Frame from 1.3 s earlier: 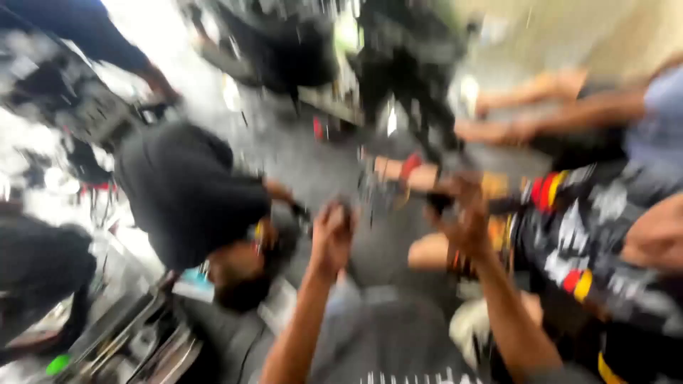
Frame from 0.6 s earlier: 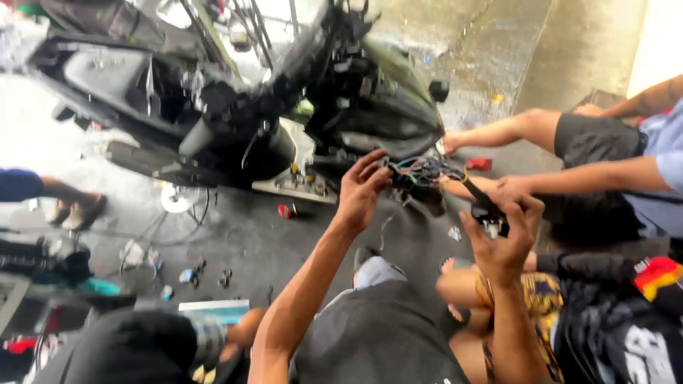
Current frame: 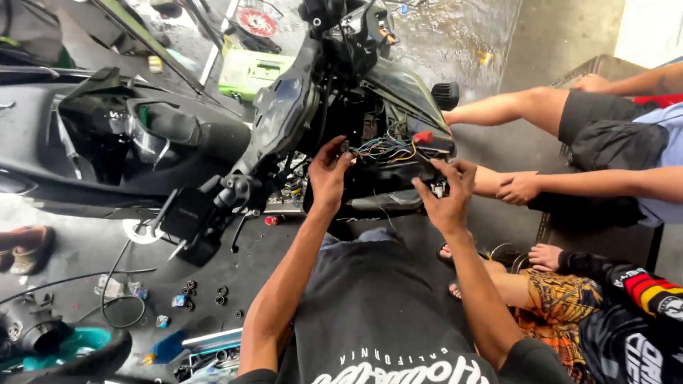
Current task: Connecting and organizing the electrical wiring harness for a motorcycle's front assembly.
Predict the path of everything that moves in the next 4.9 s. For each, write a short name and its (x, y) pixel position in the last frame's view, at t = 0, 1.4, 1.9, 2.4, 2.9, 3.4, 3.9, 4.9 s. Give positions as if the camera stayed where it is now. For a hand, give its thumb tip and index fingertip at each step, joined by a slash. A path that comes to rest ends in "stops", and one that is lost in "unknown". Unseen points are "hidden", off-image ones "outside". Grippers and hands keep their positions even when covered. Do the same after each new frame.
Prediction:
multicolored wiring harness with switch: (392, 153) (381, 142) (387, 138) (386, 139) (384, 134) (384, 134) (388, 133) (390, 133)
left hand: (350, 153)/(342, 136) (340, 132)/(328, 128) (347, 119)/(333, 114) (347, 109)/(335, 114) (328, 110)/(335, 109) (330, 111)/(328, 108) (332, 112)/(329, 110) (338, 115)/(333, 114)
right hand: (417, 173)/(437, 156) (409, 168)/(418, 127) (352, 98)/(356, 107) (354, 111)/(350, 107) (351, 100)/(350, 104) (347, 106)/(348, 104) (344, 102)/(342, 97) (341, 103)/(343, 97)

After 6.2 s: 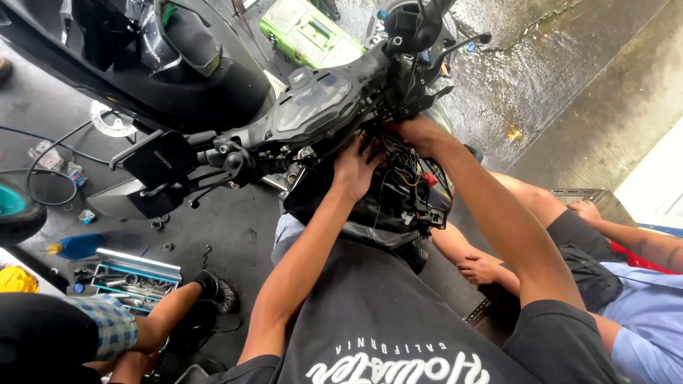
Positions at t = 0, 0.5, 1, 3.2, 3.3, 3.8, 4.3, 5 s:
left hand: (358, 134)/(362, 127) (286, 203)/(287, 198) (314, 169)/(312, 162) unknown
right hand: (380, 123)/(380, 118) (470, 148)/(461, 140) (439, 223)/(439, 216) (414, 224)/(427, 219) (411, 222)/(425, 218) (412, 222)/(417, 216) (421, 216)/(422, 214) (429, 211)/(425, 208)

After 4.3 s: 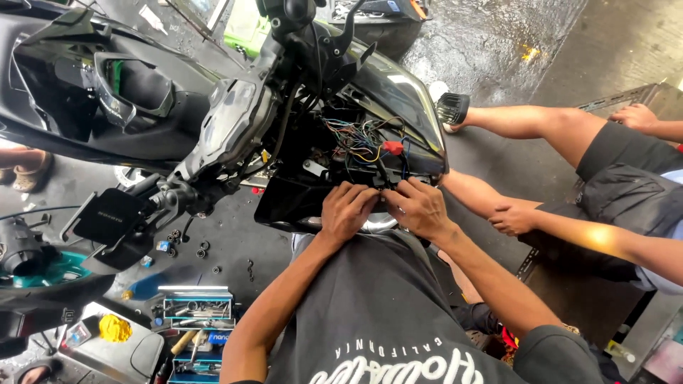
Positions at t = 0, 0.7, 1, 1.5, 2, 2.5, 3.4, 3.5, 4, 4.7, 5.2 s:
multicolored wiring harness with switch: (364, 146) (363, 144) (365, 145) (365, 146) (365, 148) (363, 147) (363, 148) (363, 148) (358, 145) (353, 141) (349, 140)
left hand: (376, 193)/(379, 191) (376, 194)/(378, 192) (375, 194)/(378, 193) (310, 182)/(319, 178) (292, 180)/(297, 174) (289, 180)/(294, 174) (340, 143)/(336, 133) (340, 143)/(335, 134) (336, 143)/(341, 139) stops
right hand: (387, 193)/(386, 191) (389, 186)/(387, 183) (386, 196)/(386, 189) (382, 200)/(391, 195) (380, 195)/(390, 193) (380, 196)/(390, 193) (382, 198)/(390, 195) (382, 197)/(389, 194) (365, 157)/(366, 155) (352, 145)/(356, 145) (347, 141)/(351, 144)

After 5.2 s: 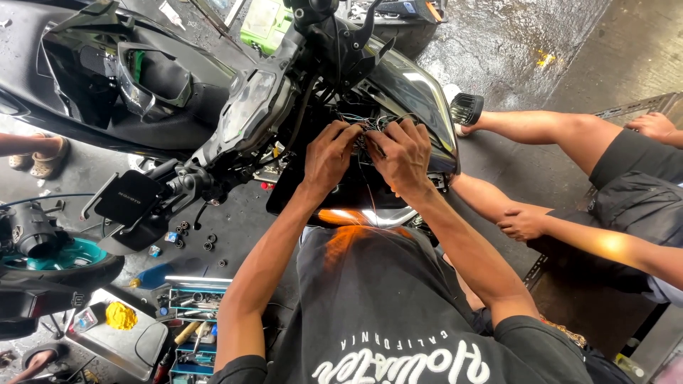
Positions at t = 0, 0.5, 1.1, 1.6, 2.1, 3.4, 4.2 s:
multicolored wiring harness with switch: (366, 133) (365, 134) (368, 135) (369, 137) (380, 143) stops
right hand: (364, 133)/(369, 136) (363, 134)/(367, 136) (364, 134)/(368, 138) (368, 138)/(371, 140) (424, 191)/(427, 187) (403, 191)/(400, 195) (404, 192)/(399, 193)

